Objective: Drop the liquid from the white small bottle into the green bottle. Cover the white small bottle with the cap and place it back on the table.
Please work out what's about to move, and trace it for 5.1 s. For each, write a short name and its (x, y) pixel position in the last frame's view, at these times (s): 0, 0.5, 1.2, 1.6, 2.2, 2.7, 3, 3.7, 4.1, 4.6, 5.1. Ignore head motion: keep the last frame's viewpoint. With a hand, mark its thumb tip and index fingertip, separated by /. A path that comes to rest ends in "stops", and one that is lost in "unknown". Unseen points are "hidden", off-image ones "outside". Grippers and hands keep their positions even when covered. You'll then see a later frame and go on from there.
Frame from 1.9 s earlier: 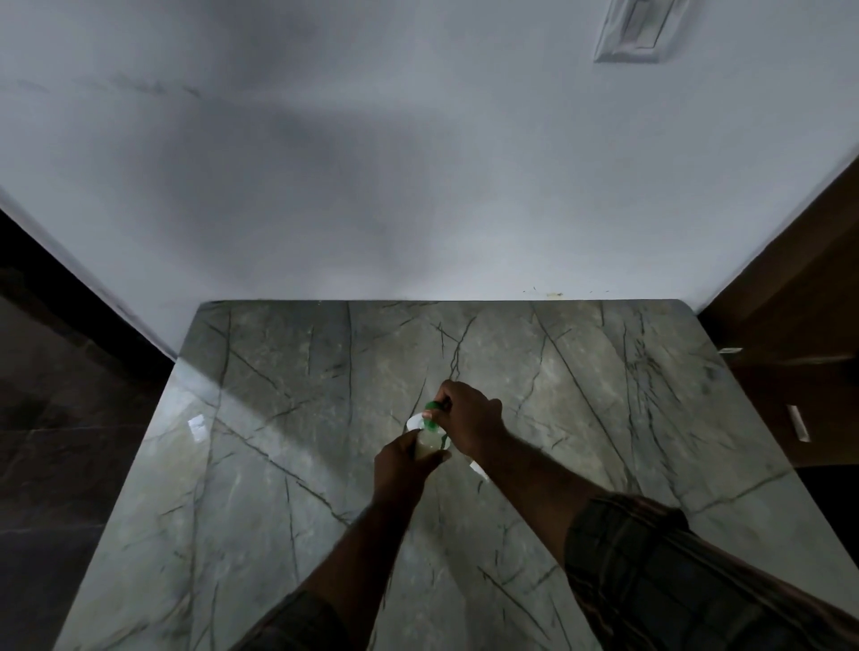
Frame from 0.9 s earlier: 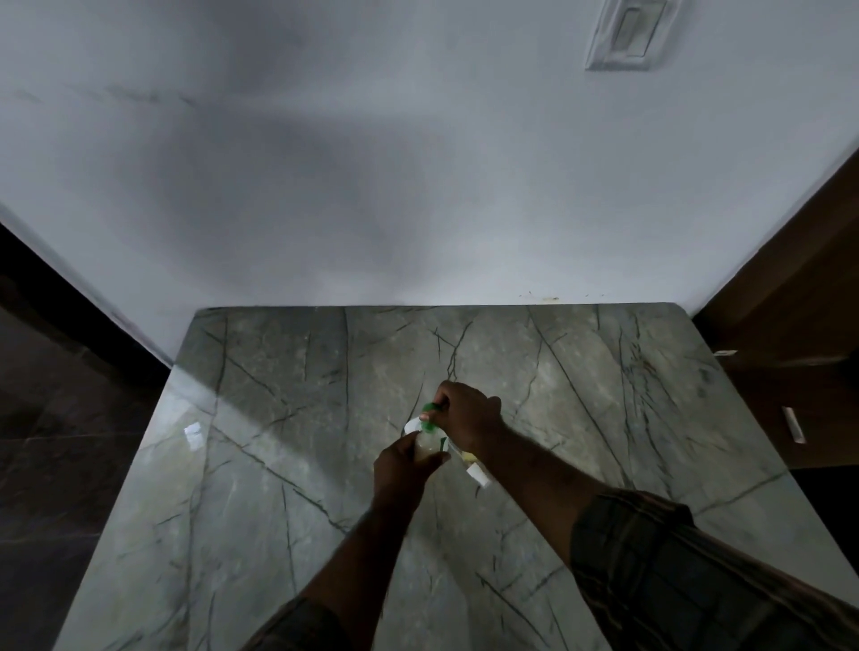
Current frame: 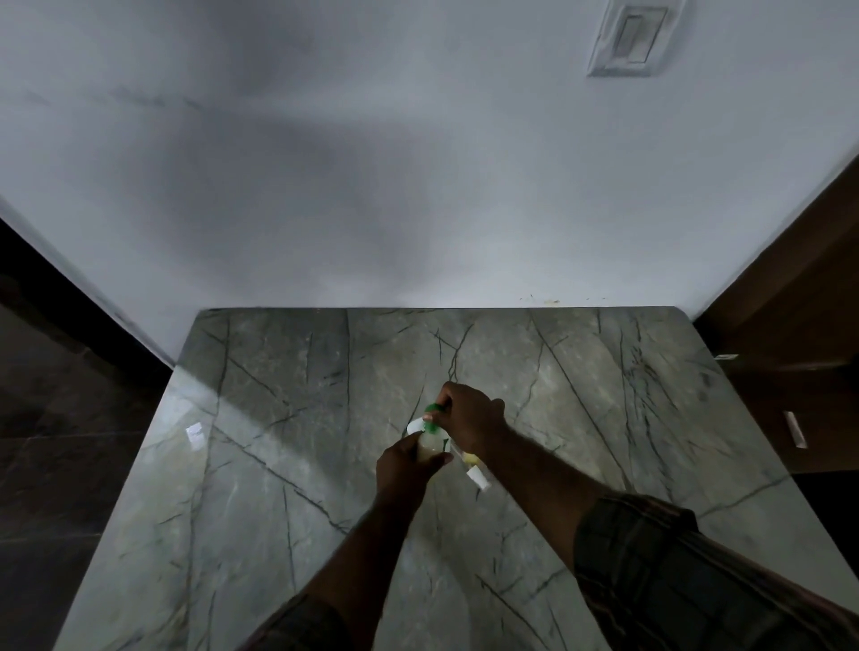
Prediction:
small clear plastic bottle: (429, 447) (428, 449) (416, 476) (419, 484) (429, 486) (434, 488) (436, 488) (436, 495) (435, 497) (437, 493) (440, 486)
white spray cap with dip tube: (479, 478) (479, 478) (480, 477) (478, 484) (538, 441) (481, 437) (458, 453) (444, 473) (442, 478) (446, 469) (449, 470)
left hand: (452, 457)/(433, 439) (450, 459)/(430, 437) (441, 488)/(424, 464) (441, 498)/(424, 471) (454, 499)/(436, 470) (460, 501)/(441, 467) (462, 501)/(442, 469) (463, 504)/(447, 474) (463, 502)/(451, 480) (468, 504)/(456, 478) (469, 497)/(453, 467)
right hand: (426, 408)/(441, 407) (430, 404)/(444, 405) (474, 483)/(490, 476) (473, 480)/(481, 478) (527, 453)/(526, 441) (471, 444)/(478, 444) (452, 462)/(456, 451) (441, 484)/(426, 450) (445, 486)/(427, 463) (433, 470)/(445, 447) (445, 470)/(439, 448)

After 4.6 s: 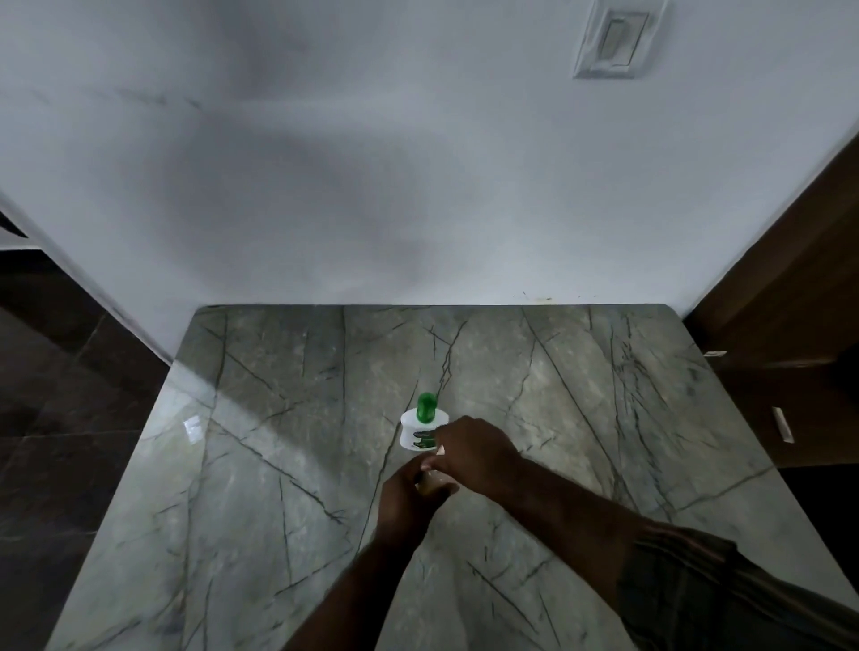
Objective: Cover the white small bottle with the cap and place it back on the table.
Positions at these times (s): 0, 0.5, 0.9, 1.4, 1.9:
small clear plastic bottle: (428, 481) (432, 474) (433, 474) (437, 476) (458, 481)
white spray cap with dip tube: (436, 456) (440, 457) (443, 455) (448, 457) (484, 455)
left hand: (458, 491)/(447, 466) (459, 484)/(444, 456) (462, 484)/(448, 457) (463, 484)/(448, 453) (476, 495)/(462, 459)
right hand: (424, 457)/(436, 436) (436, 457)/(430, 437) (444, 455)/(439, 447) (447, 446)/(451, 443) (463, 466)/(478, 461)

